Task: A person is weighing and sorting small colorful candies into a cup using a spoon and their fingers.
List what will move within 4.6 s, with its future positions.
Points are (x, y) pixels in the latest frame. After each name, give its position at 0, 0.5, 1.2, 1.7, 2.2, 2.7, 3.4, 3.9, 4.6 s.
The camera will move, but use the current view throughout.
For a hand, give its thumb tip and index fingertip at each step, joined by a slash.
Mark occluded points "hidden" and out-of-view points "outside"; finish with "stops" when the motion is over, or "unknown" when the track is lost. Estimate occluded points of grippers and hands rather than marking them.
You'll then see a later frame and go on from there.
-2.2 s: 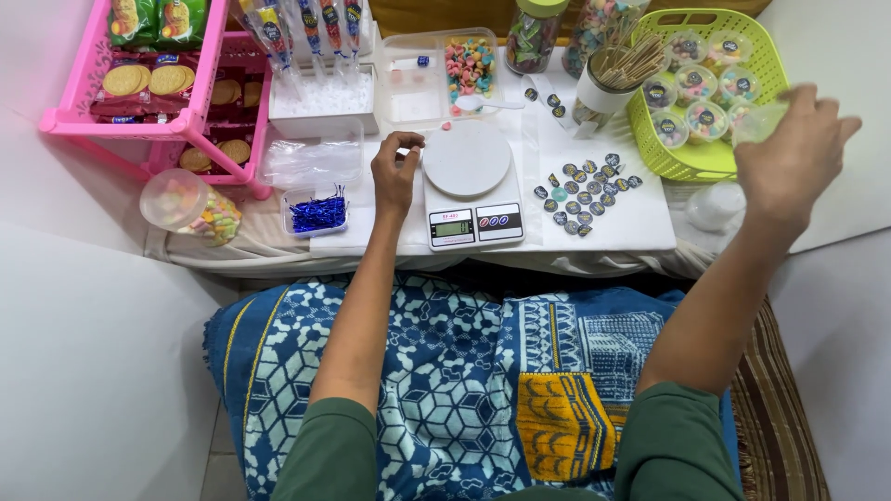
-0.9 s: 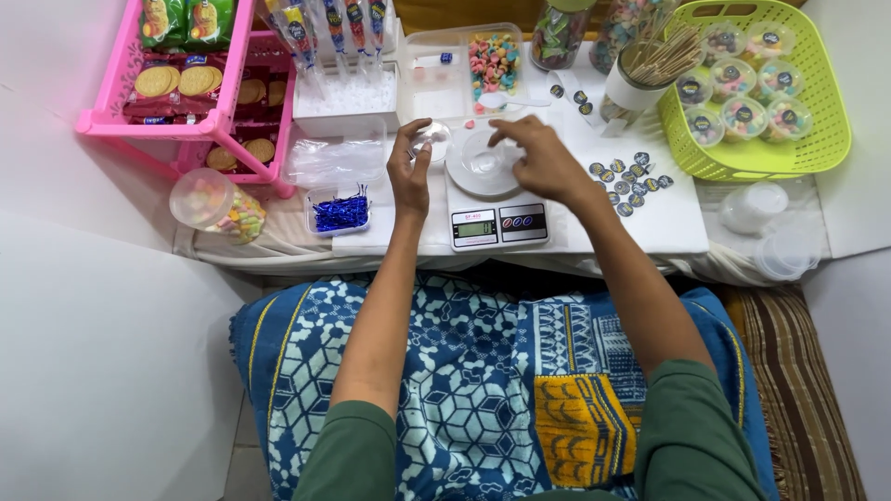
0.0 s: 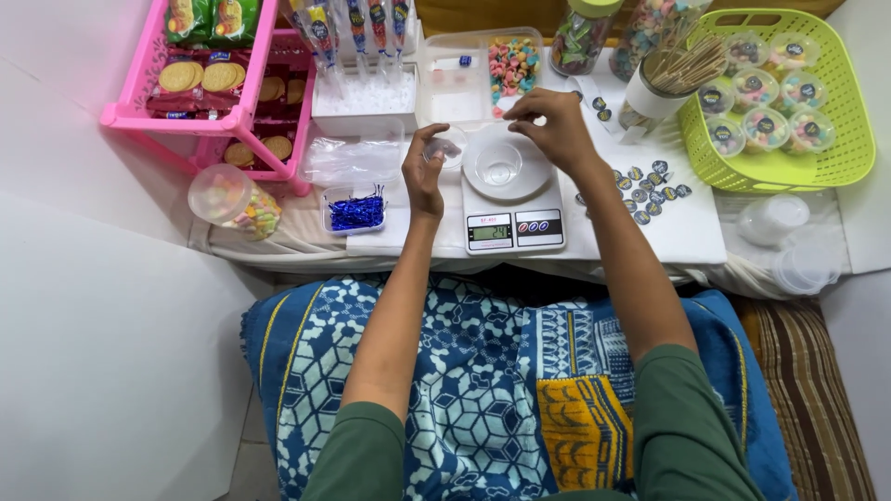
white plastic spoon: (530, 106) (530, 106) (525, 99) (527, 102) (528, 105) (531, 102) (533, 98) (540, 88) (530, 137)
right hand: (508, 129)/(504, 115) (552, 97)/(549, 90) (551, 88)/(536, 86) (543, 91)/(534, 93) (533, 101)/(522, 92) (525, 108)/(523, 96) (542, 107)/(538, 90) (574, 101)/(563, 86) (551, 134)/(539, 136)

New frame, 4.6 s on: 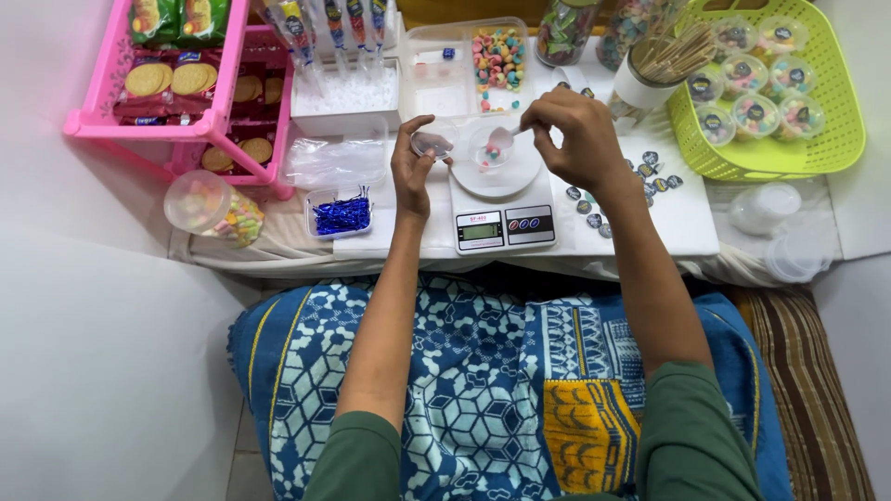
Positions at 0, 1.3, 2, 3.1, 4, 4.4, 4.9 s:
white plastic spoon: (518, 131) (519, 83) (517, 100) (531, 115) (510, 123) (540, 76) (517, 101)
left hand: (433, 156)/(432, 115) (434, 158)/(432, 117) (436, 158)/(434, 117) (437, 157)/(432, 117) (440, 157)/(439, 132) stops
right hand: (540, 127)/(527, 129) (528, 79)/(527, 86) (537, 83)/(527, 92) (559, 86)/(550, 94) (505, 120)/(500, 123) (563, 62)/(542, 67) (526, 92)/(517, 97)

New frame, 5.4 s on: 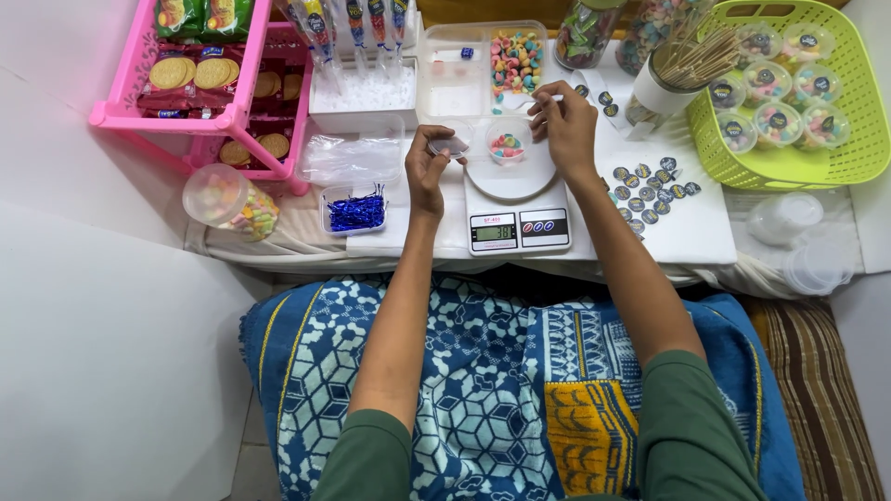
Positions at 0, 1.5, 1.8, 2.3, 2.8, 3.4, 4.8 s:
white plastic spoon: (530, 102) (523, 90) (535, 97) (541, 127) (524, 133) (528, 125) (533, 96)
right hand: (538, 92)/(533, 96) (528, 103)/(525, 81) (551, 105)/(542, 92) (544, 127)/(547, 114) (517, 125)/(517, 130) (527, 108)/(525, 118) (541, 101)/(535, 86)

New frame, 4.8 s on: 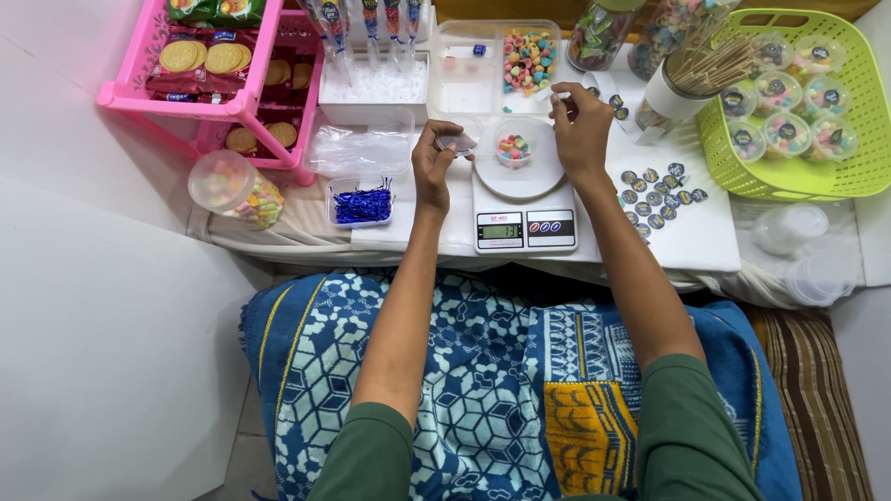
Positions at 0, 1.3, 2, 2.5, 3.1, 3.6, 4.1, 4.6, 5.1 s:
white plastic spoon: (547, 96) (554, 86) (565, 115) (537, 132) (530, 137) (537, 133) (548, 102) (537, 95) (538, 90)
right hand: (555, 101)/(549, 87) (569, 99)/(563, 82) (594, 109)/(583, 101) (546, 134)/(539, 132) (537, 132)/(528, 136) (546, 120)/(535, 130) (552, 104)/(549, 97) (541, 102)/(541, 90) (545, 101)/(543, 88)

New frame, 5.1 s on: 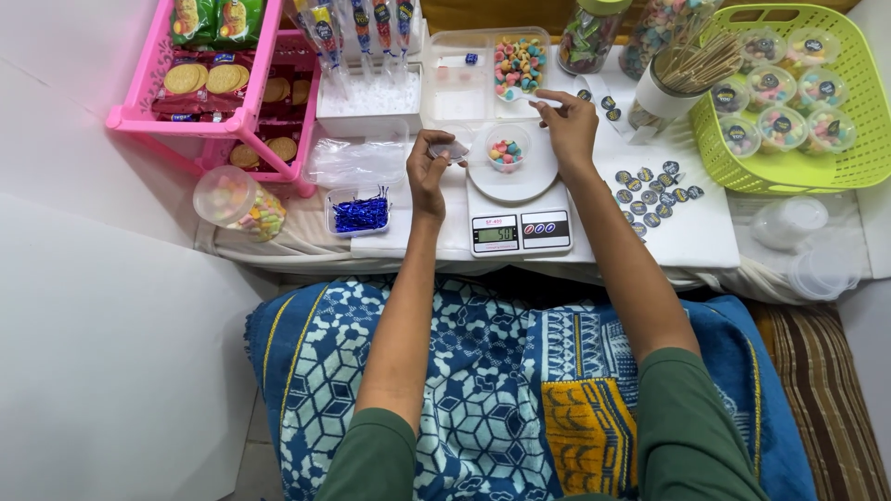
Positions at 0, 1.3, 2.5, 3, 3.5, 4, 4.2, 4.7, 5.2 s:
white plastic spoon: (530, 96) (532, 129) (537, 96) (550, 91) (563, 92) (536, 127) (539, 127) (534, 129) (561, 89)
right hand: (538, 106)/(536, 94) (543, 128)/(535, 118) (541, 113)/(538, 93) (569, 95)/(558, 85) (609, 83)/(589, 85) (547, 109)/(541, 118) (544, 106)/(542, 122) (551, 104)/(543, 117) (587, 76)/(577, 81)

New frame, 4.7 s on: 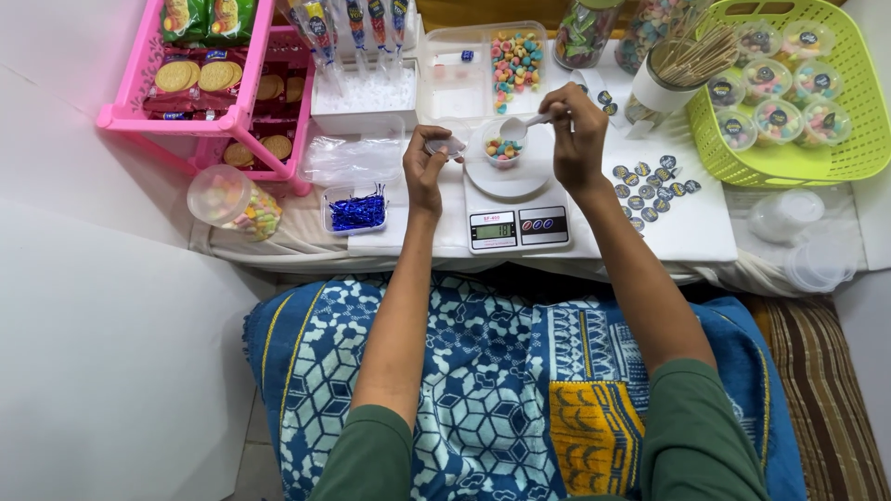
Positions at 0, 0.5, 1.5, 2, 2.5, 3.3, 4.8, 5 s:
white plastic spoon: (532, 122) (559, 82) (535, 96) (541, 86) (554, 107) (569, 81) (547, 90) (552, 94)
right hand: (549, 97)/(540, 111) (585, 68)/(575, 73) (537, 103)/(539, 91) (564, 97)/(563, 83) (589, 104)/(582, 90) (588, 87)/(582, 74) (583, 103)/(572, 92) (599, 93)/(587, 83)

